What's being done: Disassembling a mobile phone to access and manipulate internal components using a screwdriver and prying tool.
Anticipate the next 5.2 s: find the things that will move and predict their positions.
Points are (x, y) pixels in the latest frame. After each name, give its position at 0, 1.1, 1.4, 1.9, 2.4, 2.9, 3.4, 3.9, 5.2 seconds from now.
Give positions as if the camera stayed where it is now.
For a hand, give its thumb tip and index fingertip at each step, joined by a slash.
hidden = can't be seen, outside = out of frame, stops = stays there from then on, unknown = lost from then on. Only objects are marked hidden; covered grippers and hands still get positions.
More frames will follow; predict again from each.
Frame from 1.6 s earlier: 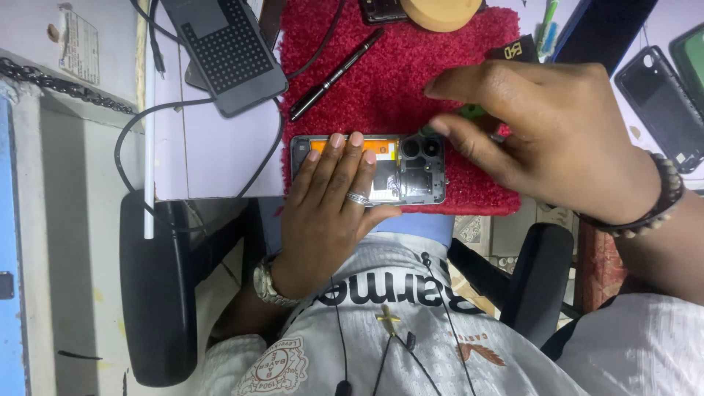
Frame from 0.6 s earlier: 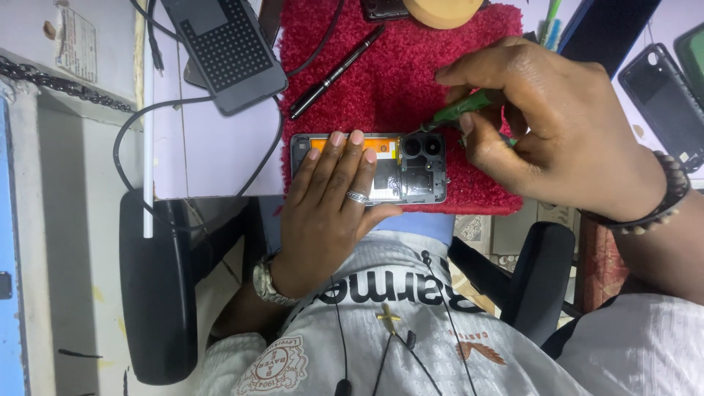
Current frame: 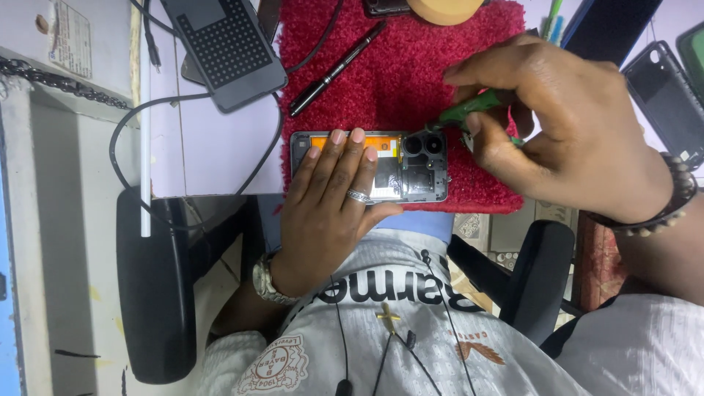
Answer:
green and black precision screwdriver: (473, 107) (578, 118) (562, 124) (472, 138) (469, 141) (467, 151) (452, 158) (457, 155) (445, 170)
left hand: (408, 210)/(373, 150) (506, 204)/(478, 152) (450, 221)/(439, 150) (401, 211)/(380, 152) stops
right hand: (478, 109)/(455, 82) (585, 116)/(588, 80) (558, 131)/(556, 100) (479, 144)/(465, 116) (473, 145)/(463, 118) (444, 166)/(442, 132) (443, 176)/(433, 133) (427, 199)/(464, 126) (451, 175)/(455, 166)

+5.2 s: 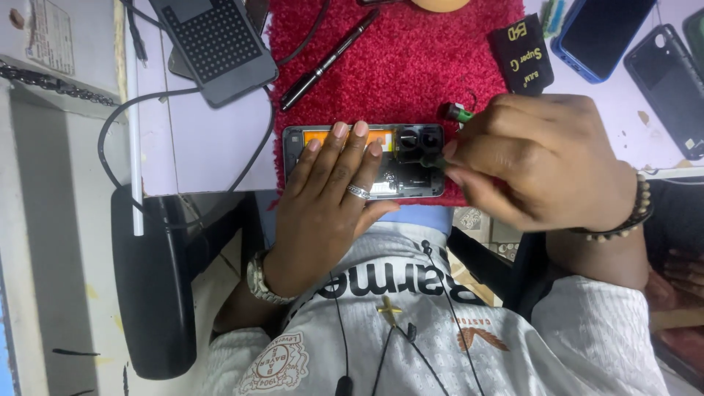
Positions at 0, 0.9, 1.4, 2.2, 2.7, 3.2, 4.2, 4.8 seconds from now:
green and black precision screwdriver: (442, 162) (445, 162) (450, 162) (550, 131) (555, 145) (473, 161) hidden hidden
left hand: (403, 205)/(379, 145) (401, 205)/(378, 145) (400, 204)/(378, 145) (503, 211)/(488, 149) (454, 211)/(432, 166) (403, 209)/(378, 141) stops
right hand: (449, 166)/(453, 158) (458, 161)/(455, 156) (463, 162)/(460, 154) (564, 123)/(539, 114) (552, 140)/(543, 139) (458, 149)/(454, 155) (445, 185)/(444, 194) (438, 199)/(432, 200)

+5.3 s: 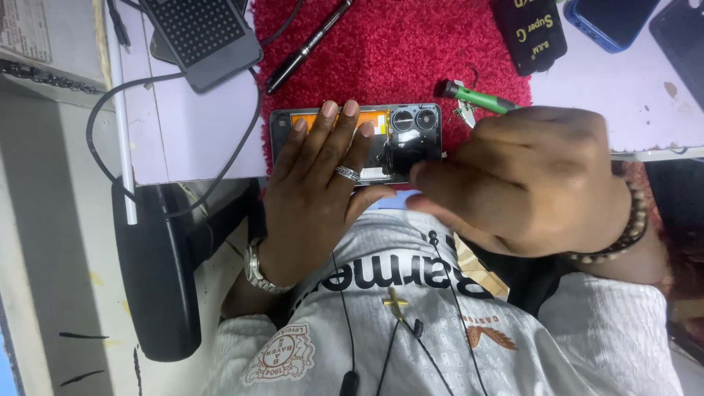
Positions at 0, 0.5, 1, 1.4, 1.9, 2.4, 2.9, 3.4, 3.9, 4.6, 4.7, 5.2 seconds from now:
green and black precision screwdriver: hidden hidden hidden (434, 167) (436, 165) (545, 112) (599, 94) (504, 117) (490, 107) (495, 123) (478, 128) (486, 115)
left hand: (400, 191)/(370, 125) (399, 193)/(372, 126) (396, 195)/(369, 127) (397, 198)/(370, 127) (399, 198)/(371, 127) (427, 209)/(400, 153) (531, 185)/(499, 113) (418, 209)/(381, 128) (414, 195)/(376, 130) stops
right hand: (409, 209)/(421, 173) (416, 222)/(436, 174) (424, 236)/(435, 170) (459, 189)/(440, 173) (461, 191)/(444, 169) (539, 106)/(540, 104) (594, 81)/(584, 82) (506, 103)/(488, 106) (482, 88)/(473, 95) (492, 134)/(490, 112) (437, 182)/(482, 120) (492, 130)/(460, 71)

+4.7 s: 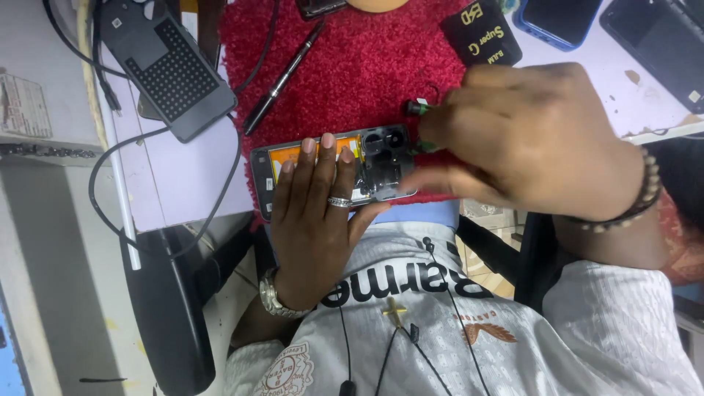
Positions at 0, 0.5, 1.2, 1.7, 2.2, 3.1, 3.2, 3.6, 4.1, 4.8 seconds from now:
green and black precision screwdriver: (431, 144) (438, 131) (434, 129) (417, 154) (417, 150) (416, 150) (416, 151) (435, 148) (458, 131) hidden
left hand: (394, 205)/(348, 153) (395, 205)/(349, 151) (396, 205)/(349, 154) (396, 204)/(347, 151) (396, 205)/(348, 152) (395, 205)/(348, 153) (395, 205)/(348, 153) (395, 206)/(349, 153) (461, 206)/(434, 146) (445, 202)/(414, 143)
right hand: (401, 198)/(436, 136) (446, 144)/(407, 96) (434, 132)/(406, 98) (425, 158)/(423, 143) (440, 151)/(426, 137) (438, 151)/(420, 135) (438, 153)/(417, 136) (455, 152)/(443, 132) (465, 119)/(461, 101) (604, 63)/(612, 31)

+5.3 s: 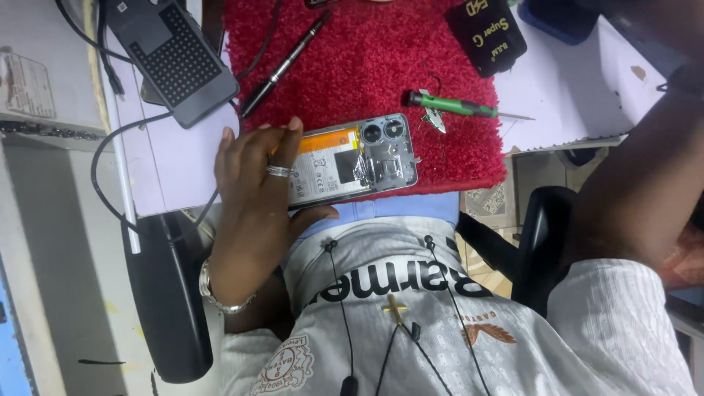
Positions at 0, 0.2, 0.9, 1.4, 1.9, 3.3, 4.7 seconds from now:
opened smartphone with orange-labelled battery: (333, 164) (326, 160) (353, 139) (402, 130) (393, 102) (310, 99) (305, 93)
left hand: (340, 209)/(295, 122) (340, 203)/(268, 122) (348, 171)/(246, 163) (395, 176)/(309, 162) (327, 151)/(387, 96) (351, 131)/(297, 72) (377, 136)/(274, 80)

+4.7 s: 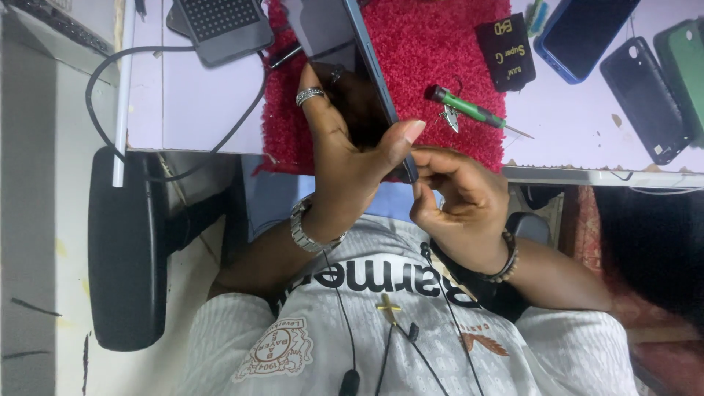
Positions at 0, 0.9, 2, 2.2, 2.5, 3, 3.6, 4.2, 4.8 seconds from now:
opened smartphone with orange-labelled battery: (352, 72) (361, 79) (360, 77) (350, 84) (338, 109) (327, 111) (330, 109) (332, 108) (351, 82)
green and black precision screwdriver: (475, 111) (475, 111) (475, 111) (475, 111) (475, 111) (474, 98) hidden hidden (501, 78)
small silver prying blade: (450, 117) (450, 117) (450, 117) (450, 117) (450, 117) (450, 117) (457, 125) (463, 92) (458, 121)
left hand: (415, 124)/(327, 52) (420, 127)/(330, 56) (404, 110)/(322, 59) (391, 122)/(331, 59) (377, 142)/(318, 67) (368, 145)/(326, 70) (373, 145)/(326, 68) (374, 144)/(325, 69) (373, 107)/(319, 68)
right hand: (414, 182)/(415, 157) (412, 186)/(413, 163) (420, 170)/(410, 147) (405, 189)/(400, 158) (404, 203)/(394, 175) (481, 107)/(481, 94) (457, 101)/(448, 95) (456, 76)/(454, 56) (504, 129)/(498, 123)

